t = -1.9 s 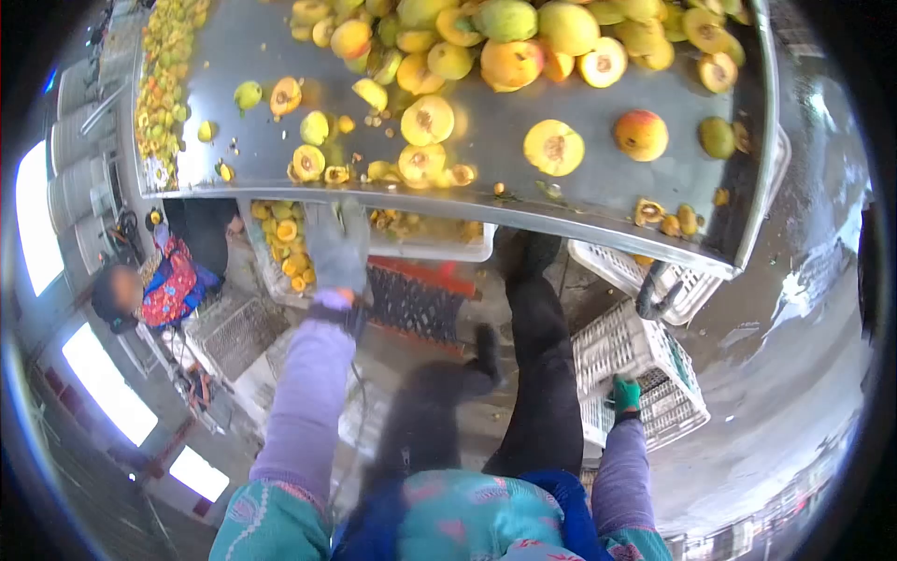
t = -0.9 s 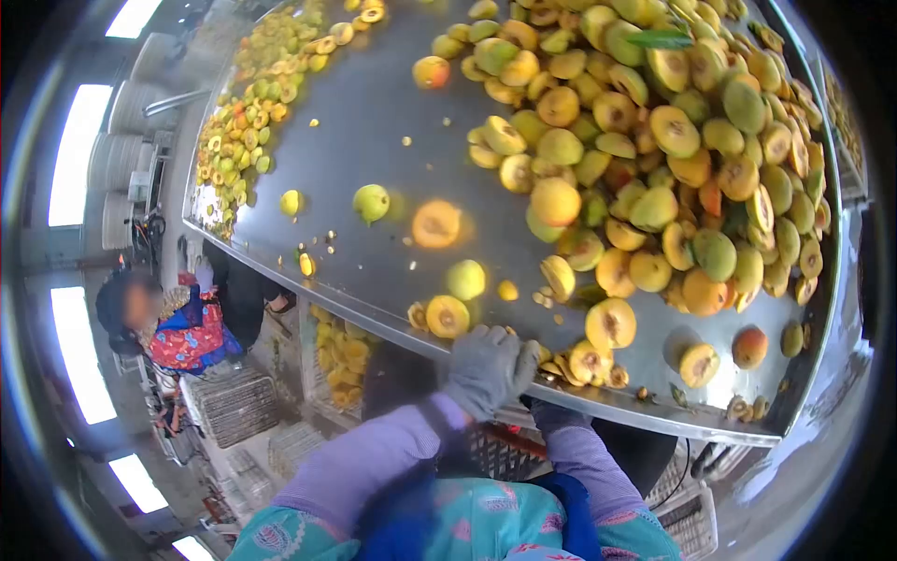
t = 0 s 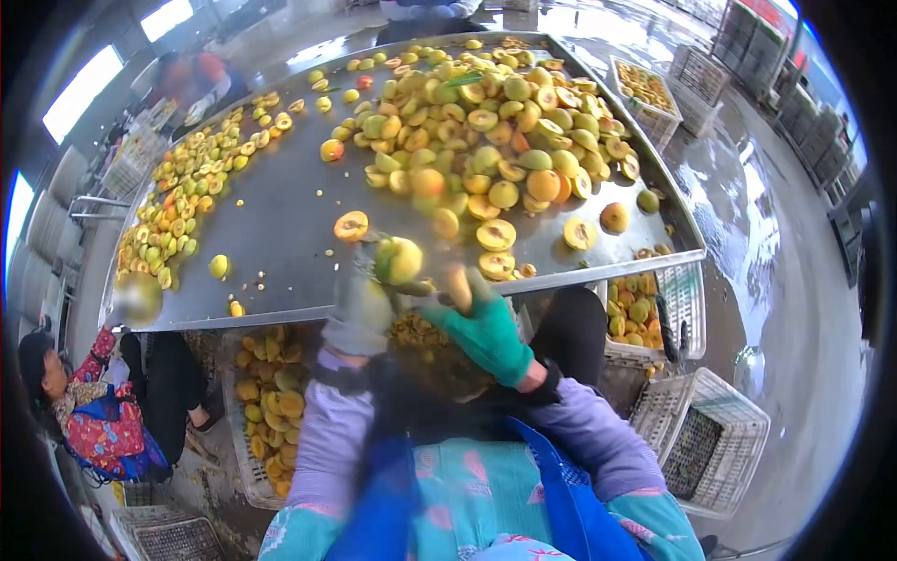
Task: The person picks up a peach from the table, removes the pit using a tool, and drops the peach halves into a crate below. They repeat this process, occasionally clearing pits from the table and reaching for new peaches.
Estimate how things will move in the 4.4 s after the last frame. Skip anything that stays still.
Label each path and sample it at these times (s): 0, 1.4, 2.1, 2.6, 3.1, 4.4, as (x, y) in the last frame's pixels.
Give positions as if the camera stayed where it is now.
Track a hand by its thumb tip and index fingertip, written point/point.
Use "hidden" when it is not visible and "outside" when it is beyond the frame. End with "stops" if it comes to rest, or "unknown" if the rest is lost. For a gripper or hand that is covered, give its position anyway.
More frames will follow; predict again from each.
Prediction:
wooden-handled pitting tool: (458, 285) (435, 308) (417, 324) (400, 337) (432, 301) (448, 372)
green-yellow peach half: (399, 261) (418, 298) (430, 286) (353, 299) hidden hidden
yellow peach half: (372, 281) (372, 281) (372, 281) (377, 275) (382, 269) (288, 377)
left hand: (374, 237)/(407, 245) (387, 272)/(418, 276) (425, 266)/(438, 270) (337, 284)/(357, 282) (393, 272)/(385, 255) (300, 306)/(291, 319)
right hand: (426, 315)/(445, 283) (430, 315)/(437, 316) (421, 295)/(412, 328) (412, 310)/(401, 350) (422, 307)/(418, 319) (432, 338)/(431, 368)

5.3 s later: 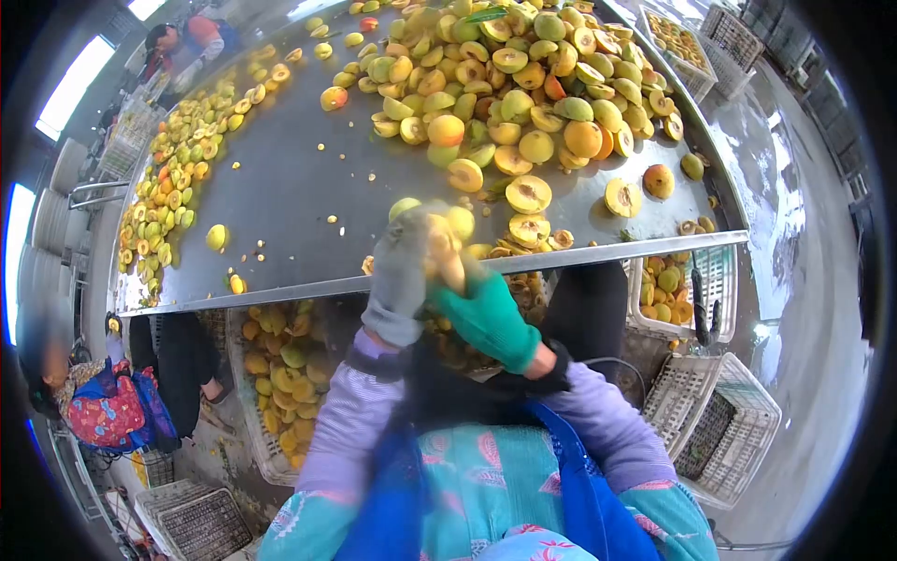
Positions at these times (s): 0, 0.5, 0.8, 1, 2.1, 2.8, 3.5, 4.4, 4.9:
wooden-handled pitting tool: (450, 266) (451, 268) (433, 321) (450, 363) (448, 268) (445, 297) (441, 331) (498, 278) (454, 278)
orange peach half: (439, 238) (447, 255) (451, 263) (318, 313) hidden hidden hidden hidden hidden
pale green peach half: (405, 212) (405, 212) (405, 212) (405, 212) (446, 250) (455, 256) (425, 272) hidden hidden
yellow peach half: (458, 222) (458, 222) (458, 222) (458, 222) (458, 222) (458, 222) (458, 222) (435, 218) (450, 252)
left hand: (431, 224)/(442, 215) (433, 226)/(452, 233) (446, 239)/(464, 245) (309, 291)/(330, 289) (436, 216)/(453, 229) (465, 231)/(470, 246) (404, 239)/(446, 260) (449, 215)/(463, 209) (435, 219)/(458, 232)
right hand: (432, 278)/(445, 266) (445, 283)/(447, 291) (439, 281)/(426, 325) (448, 320)/(441, 362) (435, 282)/(437, 278) (439, 288)/(432, 292) (434, 287)/(435, 332) (489, 285)/(482, 295) (448, 295)/(440, 282)

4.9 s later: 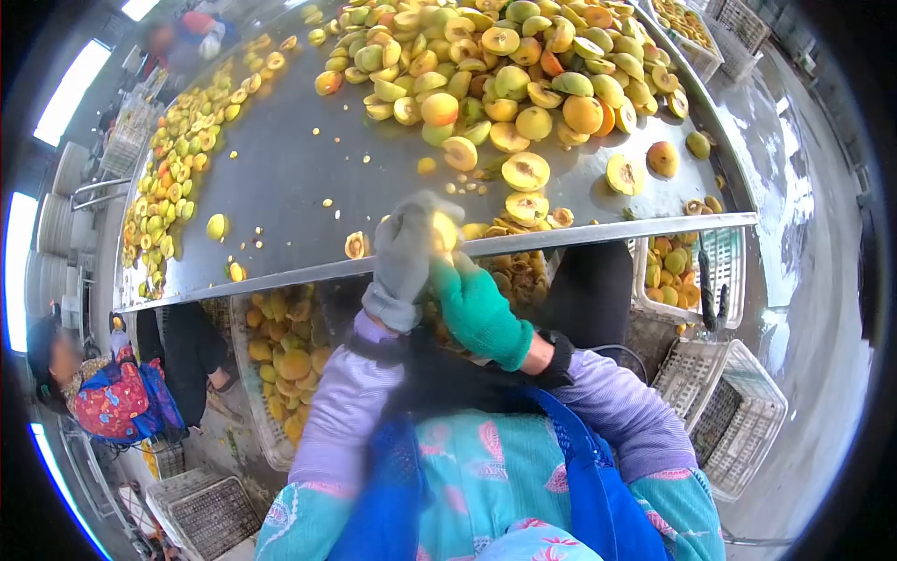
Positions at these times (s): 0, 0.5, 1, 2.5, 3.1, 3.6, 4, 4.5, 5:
wooden-handled pitting tool: (444, 258) (434, 289) (423, 323) (431, 250) (421, 336) (566, 237) (478, 232) (458, 270) (434, 314)
yellow peach half: (443, 231) (444, 236) (418, 253) hidden hidden hidden hidden hidden hidden
yellow-orange peach half: (460, 153) (460, 153) (460, 153) (423, 226) (305, 304) hidden hidden hidden hidden
large yellow peach half: (526, 171) (526, 171) (526, 171) (526, 171) (526, 171) (537, 168) (461, 204) (453, 236) hidden
yellow peach half: (527, 206) (527, 206) (527, 206) (527, 206) (527, 206) (527, 206) (527, 206) (527, 206) (481, 228)
left hand: (423, 197)/(448, 210) (437, 213)/(453, 224) (402, 221)/(430, 247) (403, 201)/(429, 209) (310, 282)/(317, 283) (541, 178)/(525, 148) (462, 193)/(461, 173) (439, 205)/(450, 205) (437, 234)/(442, 214)
right hand: (438, 276)/(430, 263) (432, 285)/(430, 266) (412, 269)/(411, 317) (423, 269)/(420, 254) (421, 297)/(418, 341) (559, 222)/(543, 242) (472, 237)/(467, 243) (440, 260)/(438, 273) (440, 265)/(427, 311)

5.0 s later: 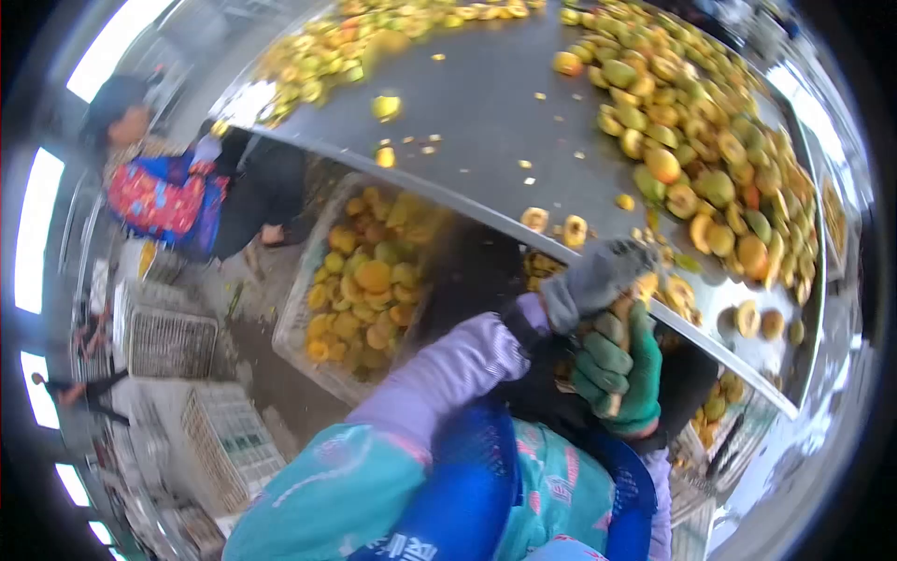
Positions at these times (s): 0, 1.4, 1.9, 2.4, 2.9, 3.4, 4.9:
wooden-handled pitting tool: (618, 337) (618, 249) (609, 247) (610, 234) (618, 240) hidden (712, 142)
white crate of pitted peach halves: (362, 288) (362, 288) (363, 269) (351, 256) (375, 260) (385, 287) (385, 287)
left hand: (641, 272)/(653, 260) (321, 321)/(323, 319) (320, 347)/(329, 349) (321, 334)/(325, 329) (340, 324)/(343, 319) (367, 304)/(368, 292) (653, 126)/(635, 131)
right hand: (644, 301)/(623, 332) (636, 224)/(614, 262) (624, 218)/(605, 248) (625, 214)/(611, 238) (633, 215)/(616, 237) (723, 211)/(709, 232) (706, 139)/(700, 139)

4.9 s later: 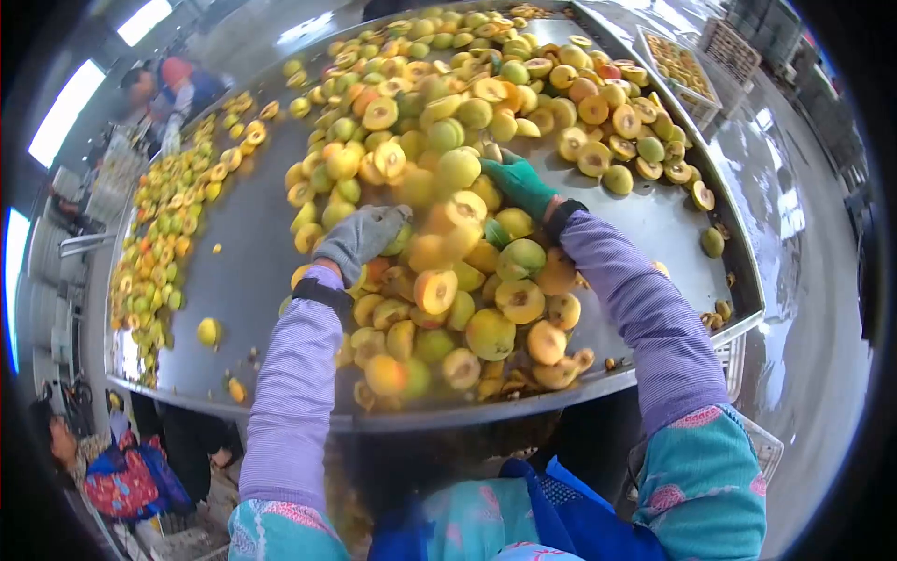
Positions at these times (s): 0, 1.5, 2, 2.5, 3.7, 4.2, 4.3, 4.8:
wooden-handled pitting tool: (492, 151) (441, 465) (562, 431) (713, 388) (416, 456) (438, 508) (436, 511) (419, 520)
large orange peach: (385, 374) (385, 374) (471, 396) hidden hidden hidden hidden hidden
yellow peach half: hidden hidden hidden hidden (399, 447) (427, 432) (432, 426) (402, 461)
left hand: (408, 209)/(400, 219) (277, 295)/(268, 288) (488, 433)/(498, 394) (447, 474)/(448, 455) (375, 440)/(398, 426) (422, 413)/(432, 408) (420, 414)/(429, 403) (389, 444)/(415, 443)
right hand: (481, 158)/(478, 155) (426, 472)/(429, 464) (544, 454)/(541, 419) (702, 378)/(698, 375) (409, 473)/(425, 457) (414, 477)/(412, 483) (416, 479)/(411, 491) (396, 489)/(397, 514)

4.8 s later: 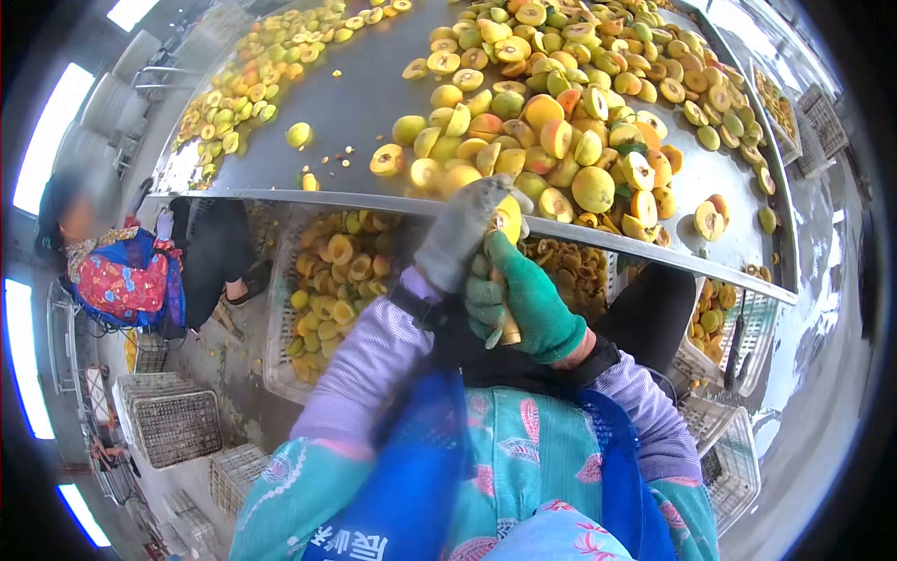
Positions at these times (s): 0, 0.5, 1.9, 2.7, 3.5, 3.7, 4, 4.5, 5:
wooden-handled pitting tool: (500, 288) (546, 324) hidden (531, 285) (554, 295) (548, 272) (534, 219) (521, 231) (513, 246)
yellow peach half: (426, 174) (426, 174) (517, 221) (537, 218) hidden hidden hidden hidden hidden
yellow peach half: (387, 160) (387, 160) (387, 160) (387, 160) (387, 160) (400, 165) (425, 175) (498, 209) (510, 221)
left hand: (506, 188)/(523, 207) (354, 215)/(345, 205) (526, 182)/(534, 200) (528, 214)/(544, 202) (375, 204)/(362, 200) (429, 160)/(418, 147) (432, 164)/(440, 150) (495, 177)/(515, 177) (508, 184)/(523, 198)
right hand: (497, 234)/(480, 273) (543, 274)/(527, 292) (514, 237)/(496, 250) (537, 227)/(526, 268) (561, 264)/(543, 288) (551, 248)/(537, 276) (530, 221)/(532, 205) (518, 235)/(521, 239) (503, 250)/(501, 253)

